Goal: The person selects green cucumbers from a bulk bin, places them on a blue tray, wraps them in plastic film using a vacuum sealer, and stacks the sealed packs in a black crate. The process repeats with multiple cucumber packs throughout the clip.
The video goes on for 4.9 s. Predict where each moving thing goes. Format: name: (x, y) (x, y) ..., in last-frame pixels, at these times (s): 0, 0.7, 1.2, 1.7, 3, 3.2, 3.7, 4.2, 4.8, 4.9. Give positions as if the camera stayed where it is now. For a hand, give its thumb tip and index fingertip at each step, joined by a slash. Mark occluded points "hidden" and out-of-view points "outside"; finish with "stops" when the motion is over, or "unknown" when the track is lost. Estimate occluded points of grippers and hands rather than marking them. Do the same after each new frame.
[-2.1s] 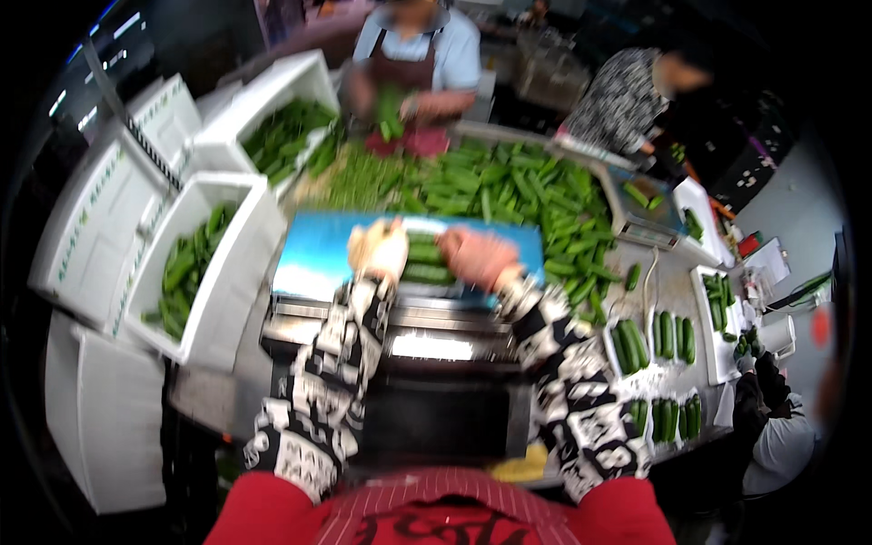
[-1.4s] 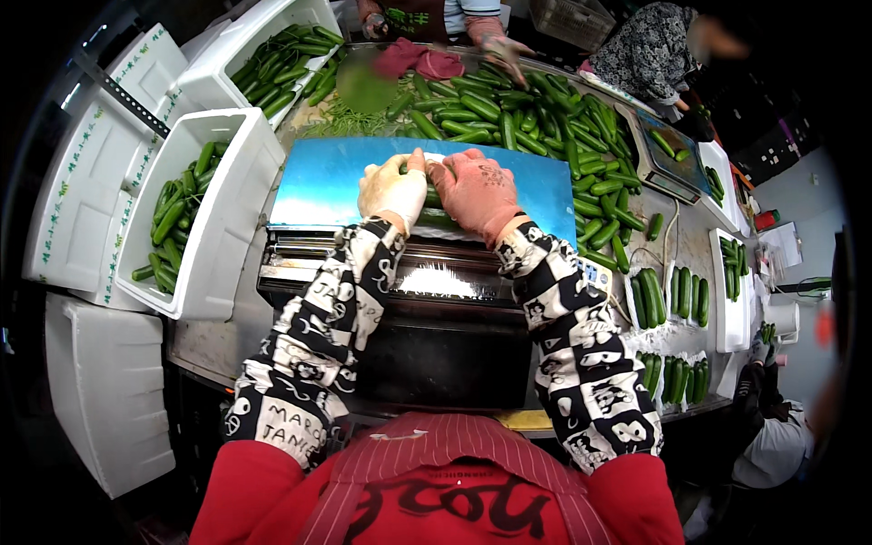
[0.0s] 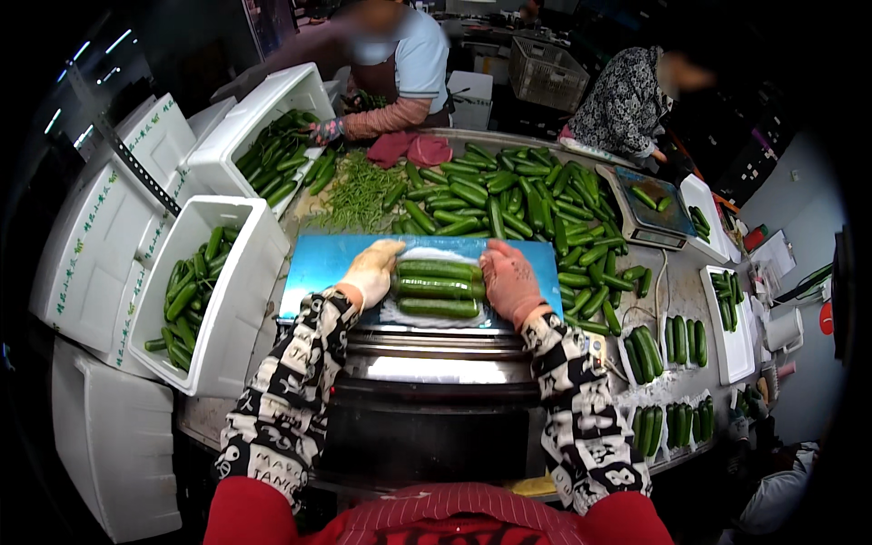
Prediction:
tray pack of cucumbers: (439, 289) (431, 303) (492, 435) (395, 495) outside outside outside outside outside outside
clear plastic wrapping film: (439, 316) (431, 336) (422, 382) (444, 356) stops
left hand: (385, 259)/(394, 248) (374, 266)/(377, 278) (442, 388)/(445, 376) (357, 486)/(366, 473) outside outside outside outside outside outside
right hand: (483, 258)/(486, 257) (478, 279)/(476, 281) (544, 401)/(536, 400) (433, 443)/(431, 444) outside outside outside outside outside outside

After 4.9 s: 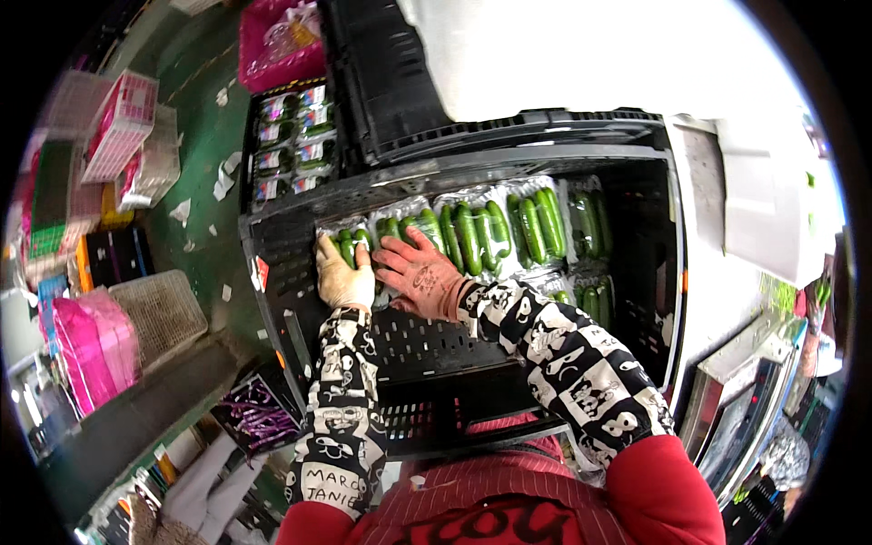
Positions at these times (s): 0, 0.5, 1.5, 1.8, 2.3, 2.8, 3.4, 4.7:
tray pack of cucumbers: (639, 537) (639, 537) (641, 516) (631, 518) (621, 512) (634, 530) (760, 404) (786, 453)
clear plastic wrapping film: (737, 434) (737, 434) (737, 434) (737, 434) (737, 434) (737, 434) (737, 434) (783, 466)
left hand: (359, 250)/(321, 237) (321, 218)/(288, 211) (649, 518)/(658, 497) (644, 516)/(654, 500) (654, 502)/(668, 495) (657, 542)/(661, 533) (779, 389)/(778, 375) (816, 414)/(815, 412)
right hand: (400, 301)/(380, 269) (473, 301)/(498, 258) (641, 522)/(642, 526) (635, 534)/(628, 537) (616, 525)/(610, 530) outside/(627, 539) (774, 427)/(768, 420) (754, 515)/(758, 513)

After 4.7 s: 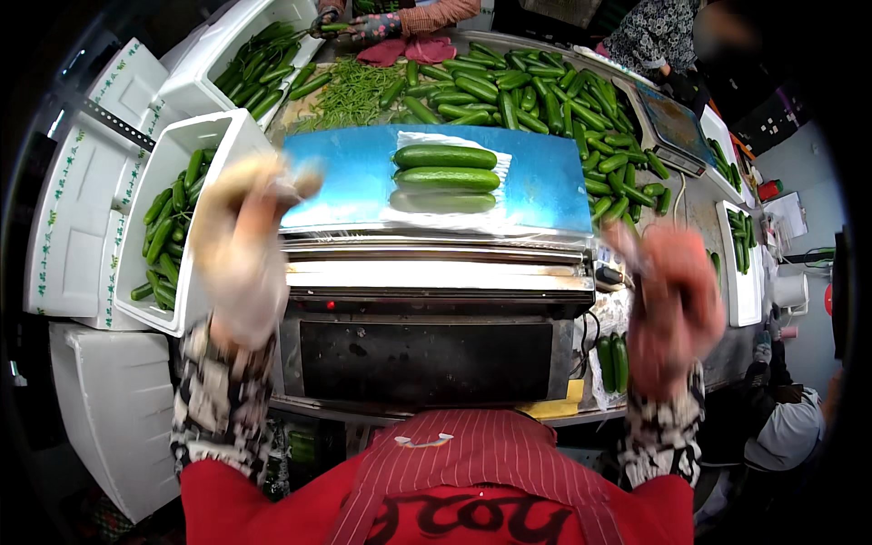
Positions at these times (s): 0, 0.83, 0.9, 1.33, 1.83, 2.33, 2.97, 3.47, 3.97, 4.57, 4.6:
tray pack of cucumbers: (446, 177) (481, 171) (478, 173) (472, 284) (458, 413) (388, 541) (297, 540) (282, 521) outside stops
left hand: (274, 179)/(284, 166) (424, 130)/(426, 139) (412, 118)/(416, 132) (579, 234)/(570, 229) (397, 402)/(398, 385) (422, 497)/(357, 449) (313, 506)/(304, 527) (312, 495)/(295, 513) (311, 511)/(310, 505) (300, 527)/(305, 534) (298, 525)/(304, 533)
right hand: (627, 256)/(626, 240) (538, 154)/(524, 160) (536, 153)/(527, 147) (542, 233)/(540, 204) (489, 345)/(490, 349) (370, 455)/(369, 450) (318, 473)/(317, 460) (309, 474)/(304, 462) (337, 471)/(333, 459) (335, 477)/(324, 479) (333, 476)/(322, 477)

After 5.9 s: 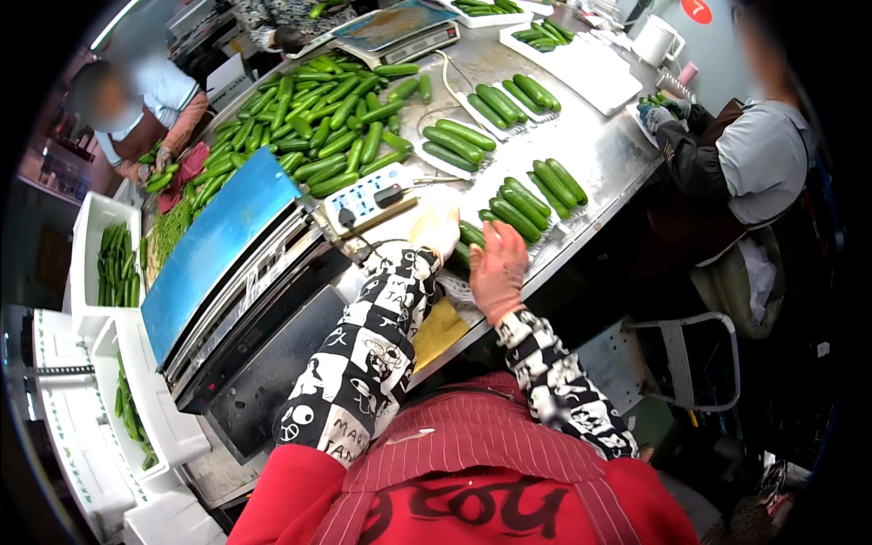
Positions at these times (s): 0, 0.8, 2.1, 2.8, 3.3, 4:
tray pack of cucumbers: (473, 245) (485, 241) (210, 251) (210, 251) (215, 258) (279, 304)
clear plastic wrapping film: (252, 279) (252, 279) (213, 313) (145, 257) (210, 283) (245, 336)
left hand: (458, 207)/(439, 208) (470, 203)/(452, 189) (202, 344)/(193, 329) (144, 259)/(141, 248) (181, 260)/(189, 259) (230, 303)/(231, 298)
right hand: (476, 246)/(495, 224) (495, 253)/(522, 232) (315, 230)/(293, 231) (196, 187)/(189, 180) (246, 209)/(255, 210) (325, 275)/(323, 257)

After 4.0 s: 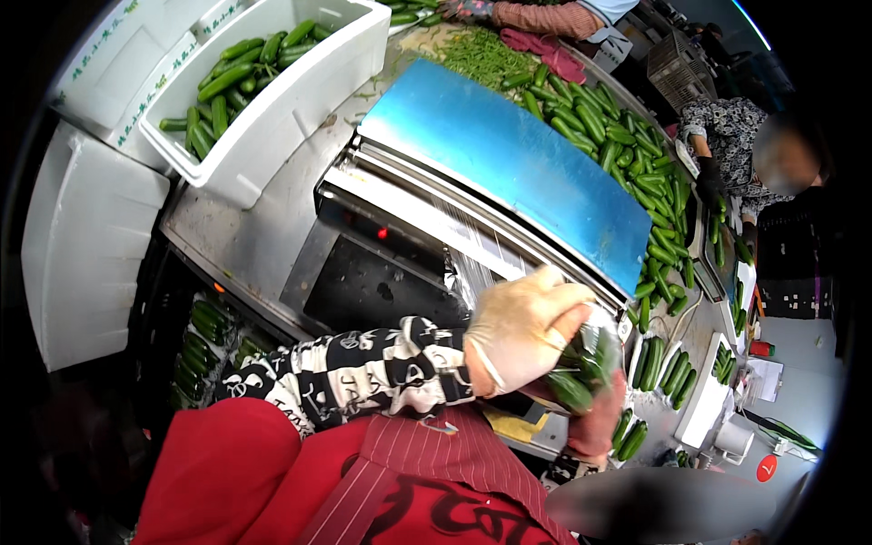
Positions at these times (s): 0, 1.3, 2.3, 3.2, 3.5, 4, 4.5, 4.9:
tray pack of cucumbers: hidden hidden (204, 455) (241, 420) (239, 423) (231, 429) hidden hidden
tray pack of cucumbers: (579, 368) (425, 459) (325, 452) (256, 385) (258, 395) (240, 403) hidden hidden
clear plastic wrapping film: (477, 270) hidden hidden hidden hidden hidden hidden (524, 265)
left hand: (570, 311)/(569, 302) (462, 481)/(458, 421) (349, 444)/(348, 399) (228, 405)/(223, 415) (230, 405)/(224, 412) (268, 395)/(262, 390) (241, 395)/(239, 389) (262, 369)/(274, 370)
right hand: (580, 361)/(586, 342) (478, 425)/(477, 419) (360, 441)/(350, 409) (259, 395)/(257, 366) (261, 406)/(261, 378) (292, 378)/(292, 374) (229, 397)/(227, 386) (522, 425)/(543, 422)

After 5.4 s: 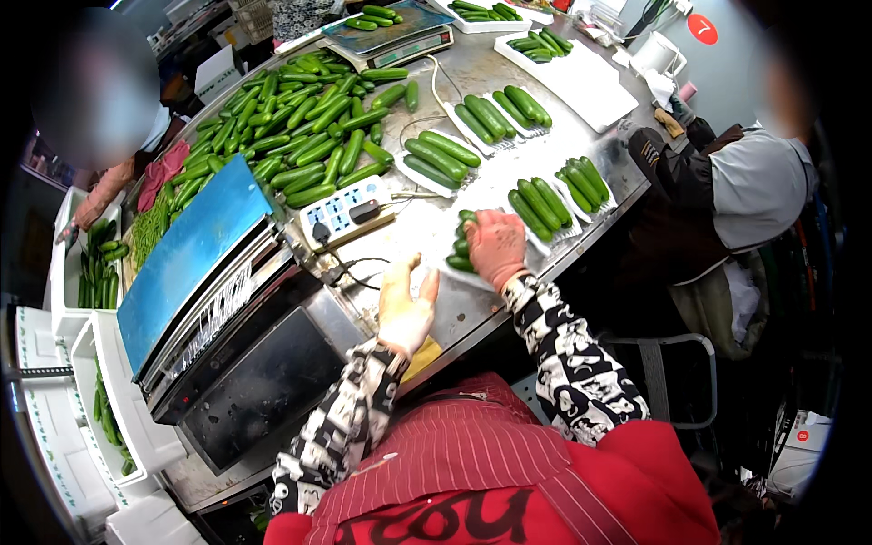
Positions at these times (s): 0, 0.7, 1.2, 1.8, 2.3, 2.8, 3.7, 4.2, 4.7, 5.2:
tray pack of four cucumbers: (473, 245) (473, 257) (302, 162) (178, 265) (173, 270) (144, 280) (144, 280) (214, 259) (196, 262) (263, 342)
clear plastic wrapping film: (218, 311) (218, 311) (218, 311) (218, 311) (218, 311) (218, 311) (122, 250) (218, 290) (202, 303) (197, 349)
left hand: (431, 278)/(413, 259) (467, 245)/(450, 227) (303, 155)/(260, 137) (172, 250)/(163, 249) (180, 246)/(176, 244) (151, 320)/(141, 305) (96, 292)/(93, 281) (175, 274)/(176, 276) (150, 274)/(156, 272) (195, 354)/(194, 348)
right hand: (468, 223)/(477, 215) (486, 247)/(502, 233) (336, 136)/(348, 116) (176, 240)/(189, 218) (164, 249)/(177, 241) (202, 222)/(198, 208) (173, 190)/(160, 187) (208, 223)/(215, 219) (203, 213)/(207, 222) (264, 283)/(281, 264)

